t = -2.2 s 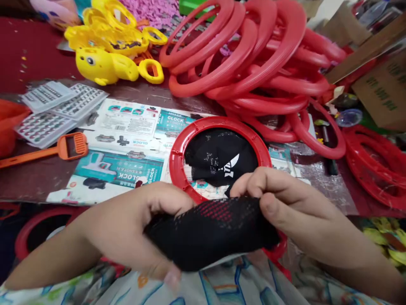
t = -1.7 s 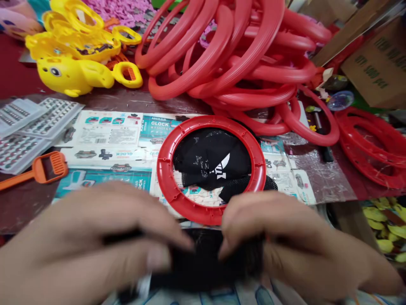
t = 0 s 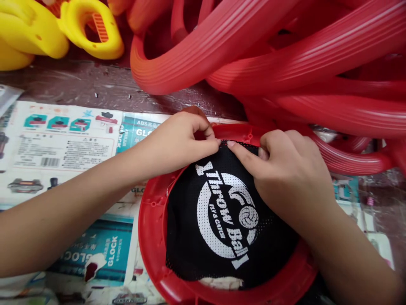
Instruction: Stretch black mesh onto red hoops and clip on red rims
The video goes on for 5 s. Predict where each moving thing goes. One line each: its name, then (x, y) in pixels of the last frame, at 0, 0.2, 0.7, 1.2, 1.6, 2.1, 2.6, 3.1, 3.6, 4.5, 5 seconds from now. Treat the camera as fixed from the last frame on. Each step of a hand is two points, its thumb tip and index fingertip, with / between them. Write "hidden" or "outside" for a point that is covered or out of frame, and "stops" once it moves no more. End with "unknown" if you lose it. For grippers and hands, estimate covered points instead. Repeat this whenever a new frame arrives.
black printed mesh: (227, 213) (226, 211) (228, 213) (230, 212) (229, 212) (230, 211) (229, 210) (229, 211) (230, 210) (212, 222) (192, 223)
red plastic hoop: (228, 216) (228, 216) (228, 218) (228, 217) (226, 218) (226, 218) (225, 217) (225, 216) (225, 215) (208, 245) (194, 244)
left hand: (217, 141)/(207, 149) (218, 140)/(205, 149) (216, 142)/(229, 129) (216, 149)/(236, 142) (215, 149)/(236, 141) (216, 149)/(237, 138) (216, 149)/(239, 141) (215, 150)/(237, 141) (219, 154)/(254, 141) (200, 195)/(201, 130) (165, 199)/(174, 153)
right hand: (248, 149)/(230, 145) (249, 146)/(234, 146) (264, 143)/(248, 134) (262, 143)/(243, 143) (263, 143)/(241, 139) (264, 145)/(247, 134) (267, 142)/(257, 125) (267, 142)/(257, 124) (269, 141)/(258, 123) (243, 191)/(243, 190) (199, 198)/(203, 184)

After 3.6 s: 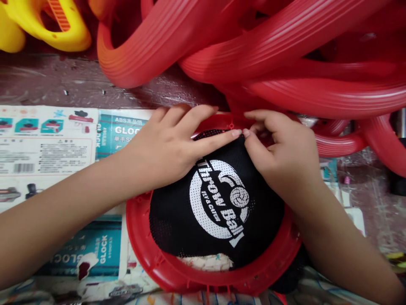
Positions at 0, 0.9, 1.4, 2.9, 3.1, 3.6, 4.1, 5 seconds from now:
black printed mesh: (217, 198) (200, 210) (181, 213) outside (94, 304) (106, 286) (101, 292) (119, 287)
red plastic hoop: (214, 203) (198, 244) (184, 244) outside outside outside outside outside
left hand: (203, 145)/(237, 129) (181, 185)/(180, 121) (146, 191)/(155, 147) unknown
right hand: (251, 128)/(241, 111) (226, 178)/(228, 177) (186, 189)/(190, 175) unknown

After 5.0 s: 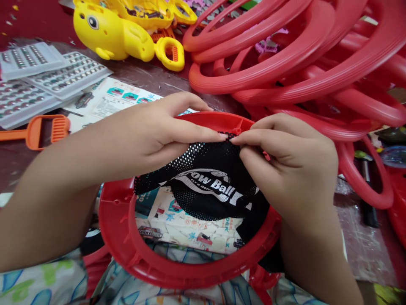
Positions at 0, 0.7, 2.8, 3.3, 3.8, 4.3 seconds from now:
black printed mesh: (206, 180) (204, 180) (184, 173) (179, 174) (179, 182) (170, 181)
red plastic hoop: (192, 197) (195, 198) (178, 199) (194, 195) (194, 197) (182, 195)
right hand: (245, 138)/(229, 143) (248, 143)/(238, 132) (225, 181)/(227, 185) (198, 173)/(200, 172) (233, 153)/(213, 142) (227, 148)/(209, 138)

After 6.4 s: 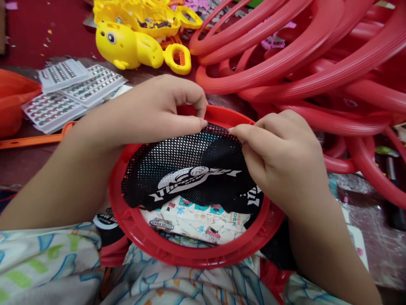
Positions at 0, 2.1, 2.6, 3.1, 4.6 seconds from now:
black printed mesh: (190, 174) hidden hidden (200, 168) (179, 183)
red plastic hoop: (198, 186) hidden hidden (211, 192) (194, 196)

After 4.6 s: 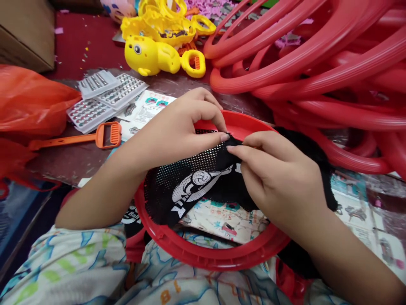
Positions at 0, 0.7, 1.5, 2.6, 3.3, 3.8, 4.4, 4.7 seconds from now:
red plastic hoop: (214, 190) (212, 191) (214, 193) (215, 193) (219, 195) (218, 194) (218, 181) (212, 197)
left hand: (225, 133)/(224, 135) (224, 128)/(219, 134) (220, 129)/(220, 133) (225, 125)/(215, 130) (225, 143)/(239, 130) (225, 156)/(242, 138) (216, 113)/(228, 105) (213, 127)/(222, 95)
right hand: (243, 151)/(226, 151) (244, 144)/(231, 139) (243, 144)/(230, 140) (255, 139)/(247, 121) (259, 141)/(247, 121) (265, 142)/(256, 132) (231, 175)/(237, 166) (262, 155)/(247, 151)

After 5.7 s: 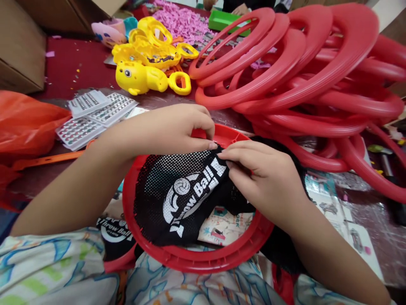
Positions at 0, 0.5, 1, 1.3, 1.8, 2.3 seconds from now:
left hand: (214, 145)/(208, 145) (215, 139)/(208, 142) (213, 137)/(207, 141) (211, 137)/(207, 141) stops
right hand: (233, 158)/(215, 157) (235, 155)/(216, 151) (234, 152)/(217, 145) (232, 152)/(218, 143) (235, 148)/(234, 124) (239, 146)/(234, 128)

